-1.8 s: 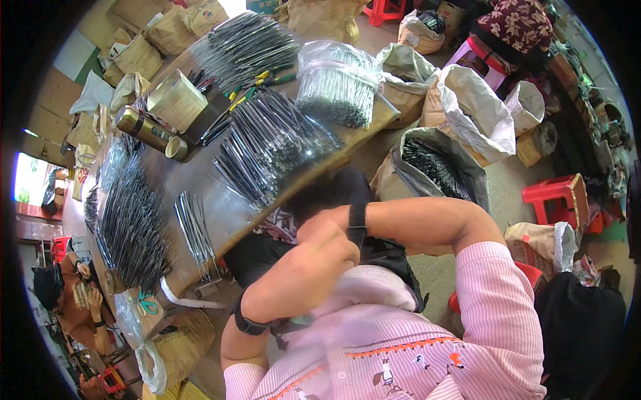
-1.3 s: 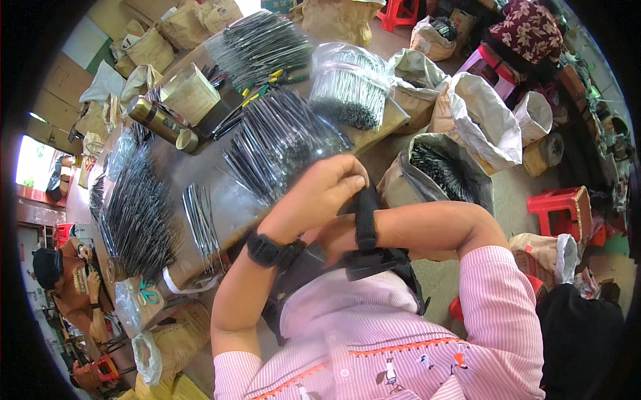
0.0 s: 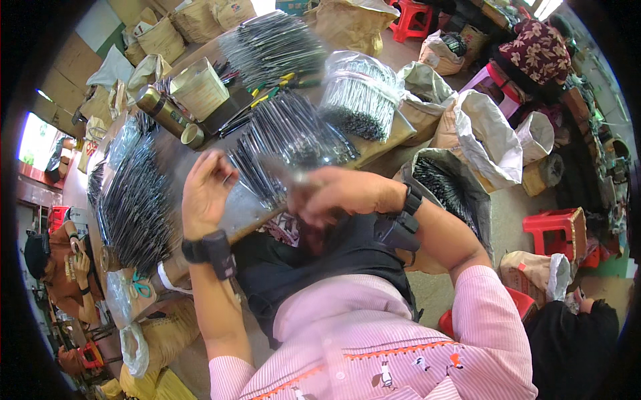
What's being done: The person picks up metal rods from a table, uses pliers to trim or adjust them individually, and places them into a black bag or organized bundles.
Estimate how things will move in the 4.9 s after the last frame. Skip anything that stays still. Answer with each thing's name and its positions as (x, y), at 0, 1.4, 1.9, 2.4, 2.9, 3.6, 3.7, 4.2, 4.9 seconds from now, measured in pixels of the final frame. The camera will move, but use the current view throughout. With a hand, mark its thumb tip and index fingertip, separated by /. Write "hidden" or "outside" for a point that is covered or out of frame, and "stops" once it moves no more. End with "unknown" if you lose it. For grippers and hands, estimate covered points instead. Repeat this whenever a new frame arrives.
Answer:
brown-handled pliers: (285, 175) (330, 141) (297, 144) (339, 142) (349, 127) (353, 152) (353, 152) (370, 149) (407, 146)
left hand: (213, 153)/(220, 152) (354, 241)/(354, 231) (354, 250)/(352, 237) (368, 251)/(361, 246) (366, 252)/(343, 244) (366, 231)/(358, 225) (367, 231)/(359, 224) (268, 219)/(266, 224) (269, 194)/(258, 197)
right hand: (315, 212)/(305, 212) (316, 144)/(327, 120) (306, 158)/(307, 135) (315, 159)/(327, 144) (335, 139)/(335, 135) (349, 144)/(343, 140) (351, 143)/(343, 139) (379, 140)/(363, 134) (407, 127)/(405, 131)

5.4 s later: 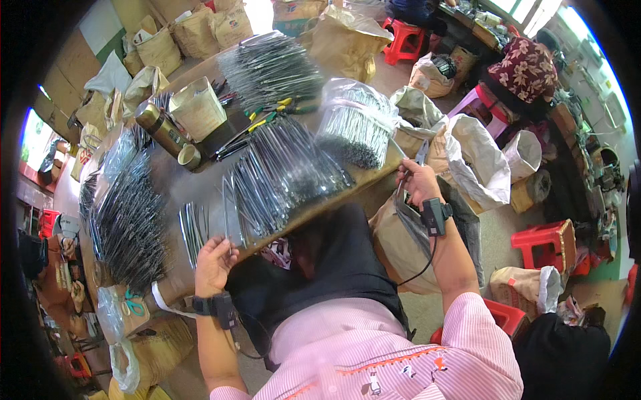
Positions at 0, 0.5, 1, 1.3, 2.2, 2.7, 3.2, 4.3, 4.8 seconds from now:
brown-handled pliers: (417, 162) (399, 148) (399, 177) (403, 151) (339, 205) (329, 217) (325, 212) (312, 226) (343, 227)
flat metal rod: (224, 212) (232, 226) (218, 234) (227, 226) (268, 216) (238, 230) (227, 241) (266, 263) (321, 285)
thin metal wire rod: hidden hidden hidden (401, 153) (310, 232) (297, 244) (289, 239) (298, 248) (303, 231)
left hand: (226, 237)/(227, 235) (234, 257)/(234, 251) (226, 266)/(225, 260) (234, 262)/(234, 255) (280, 262)/(278, 250) (279, 271)/(272, 261) (270, 271)/(266, 261) (289, 262)/(288, 261) (289, 263)/(289, 252)
right hand: (404, 156)/(403, 160) (385, 148)/(387, 155) (400, 163)/(396, 168) (396, 139)/(390, 139) (319, 213)/(320, 207) (302, 231)/(305, 225) (298, 221)/(296, 210) (299, 234)/(295, 239) (348, 241)/(326, 234)

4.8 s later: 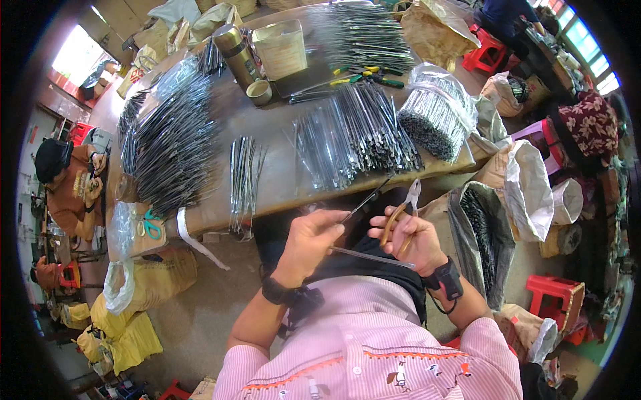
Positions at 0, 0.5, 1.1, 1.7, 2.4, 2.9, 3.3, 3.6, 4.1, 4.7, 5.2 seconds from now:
brown-handled pliers: (407, 206) (374, 220) (376, 216) (362, 202) (427, 194) (468, 173) (462, 164) (461, 164) (471, 164) (442, 175) (400, 189)
flat metal rod: (369, 257) (380, 259) (389, 243) (329, 200) hidden hidden hidden hidden hidden hidden hidden
thin metal wire rod: (369, 197) (370, 197) (373, 190) (338, 191) hidden hidden hidden hidden hidden hidden hidden
flat metal rod: hidden hidden hidden hidden (292, 162) (284, 155) (277, 167) (285, 165) (274, 163) (331, 176) (310, 177)
thin metal wire rod: hidden hidden hidden hidden hidden hidden hidden hidden (464, 158) (425, 179) (364, 206)
left hand: (344, 225)/(347, 214) (338, 220)/(346, 208) (347, 218)/(354, 206) (316, 214)/(314, 197) (293, 187)/(281, 178) (278, 180)/(278, 177) (271, 192)/(274, 188) (276, 192)/(279, 187) (272, 202)/(272, 194) (322, 217)/(326, 205) (334, 228)/(331, 216)
right hand: (406, 221)/(387, 208) (385, 240)/(370, 206) (387, 227)/(380, 214) (375, 225)/(364, 205) (435, 193)/(420, 189) (458, 164)/(455, 170) (448, 163)/(446, 167) (444, 166)/(443, 167) (469, 151)/(460, 150) (429, 171)/(427, 168) (376, 193)/(380, 191)

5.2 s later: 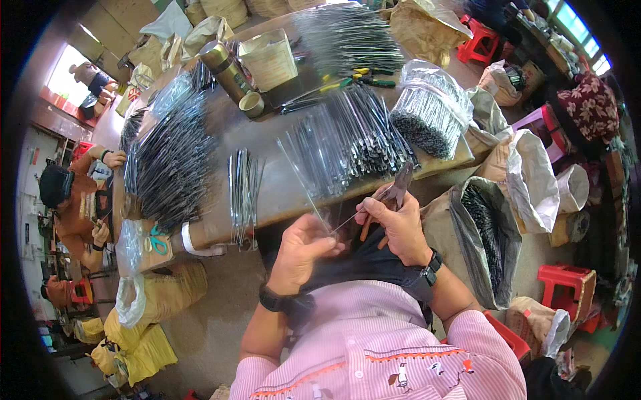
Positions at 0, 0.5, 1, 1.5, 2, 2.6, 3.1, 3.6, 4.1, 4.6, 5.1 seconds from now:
brown-handled pliers: (394, 193) (387, 198) (370, 206) (366, 199) (362, 201) (386, 222) (364, 227) (364, 223) (367, 212) (391, 210) (429, 199)
flat metal rod: (303, 187) (290, 193) (286, 191) (312, 196) (317, 234) (374, 262) (377, 255) (381, 240) (317, 217) hidden hidden
thin metal wire rod: (359, 212) (352, 215) (339, 222) (340, 223) (344, 217) (355, 209) (356, 204) (361, 196) hidden hidden hidden
left hand: (330, 236)/(327, 224) (327, 237)/(321, 227) (324, 236)/(321, 227) (328, 256)/(329, 238) (325, 225)/(333, 233) (333, 229)/(335, 220) (330, 225)/(334, 216) (336, 222)/(338, 215) (306, 219)/(303, 209) (287, 189)/(274, 191) (282, 181)/(281, 176)
right hand: (369, 198)/(373, 196) (360, 204)/(363, 203) (346, 212)/(348, 206) (343, 208)/(341, 196) (343, 211)/(344, 204) (390, 236)/(369, 229) (378, 247)/(361, 214) (380, 236)/(376, 229) (379, 231)/(369, 215) (391, 229)/(377, 221) (434, 199)/(417, 202)

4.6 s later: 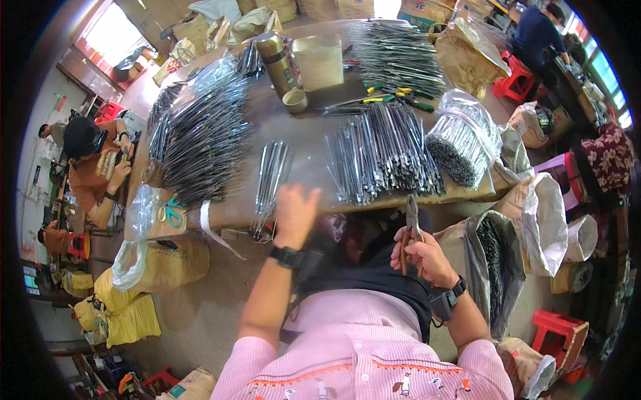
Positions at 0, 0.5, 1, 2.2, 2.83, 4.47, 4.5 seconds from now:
brown-handled pliers: (412, 227) (449, 222) (452, 222) (481, 209) (484, 197) (429, 214) (427, 212)
flat metal rod: hidden hidden (294, 164) (305, 182) (357, 186) (342, 221) (343, 211)
thin metal wire rod: hidden hidden hidden (481, 189) (491, 184) (382, 227) (383, 227)
left hand: (315, 189)/(301, 188) (310, 180)/(310, 175) (290, 180)/(291, 175) (297, 227)/(300, 214) (344, 230)/(352, 218) (357, 248)/(358, 237) (360, 252)/(361, 240)
right hand: (409, 244)/(397, 235) (453, 223)/(436, 223) (460, 220)/(443, 219) (480, 197)/(475, 200) (492, 183)/(488, 182) (402, 211)/(404, 200) (400, 212)/(401, 202)

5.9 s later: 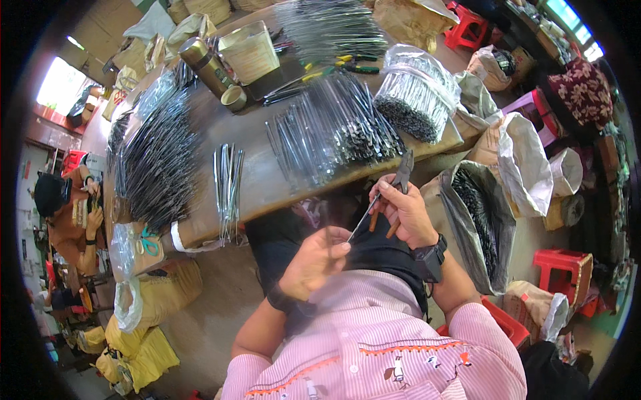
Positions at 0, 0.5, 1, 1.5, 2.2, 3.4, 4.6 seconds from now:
brown-handled pliers: (397, 186) (390, 191) (385, 191) (392, 189) (390, 203) (374, 215) (366, 214)
flat metal rod: (320, 228) (309, 211) (314, 210) (312, 209) (387, 256) (387, 245) (379, 224)
thin metal wire rod: (365, 215) (361, 218) (358, 218) (357, 207) (363, 201) (359, 198) (357, 191)
left hand: (348, 242)/(349, 233) (345, 244)/(352, 226) (343, 243)/(349, 226) (342, 241)/(348, 223) (341, 232)/(345, 215) stops
right hand: (386, 180)/(380, 183) (380, 183)/(375, 185) (374, 185)/(368, 184) (394, 179)/(374, 177) (376, 224)/(372, 211) (379, 236)/(367, 203) (381, 228)/(376, 218)

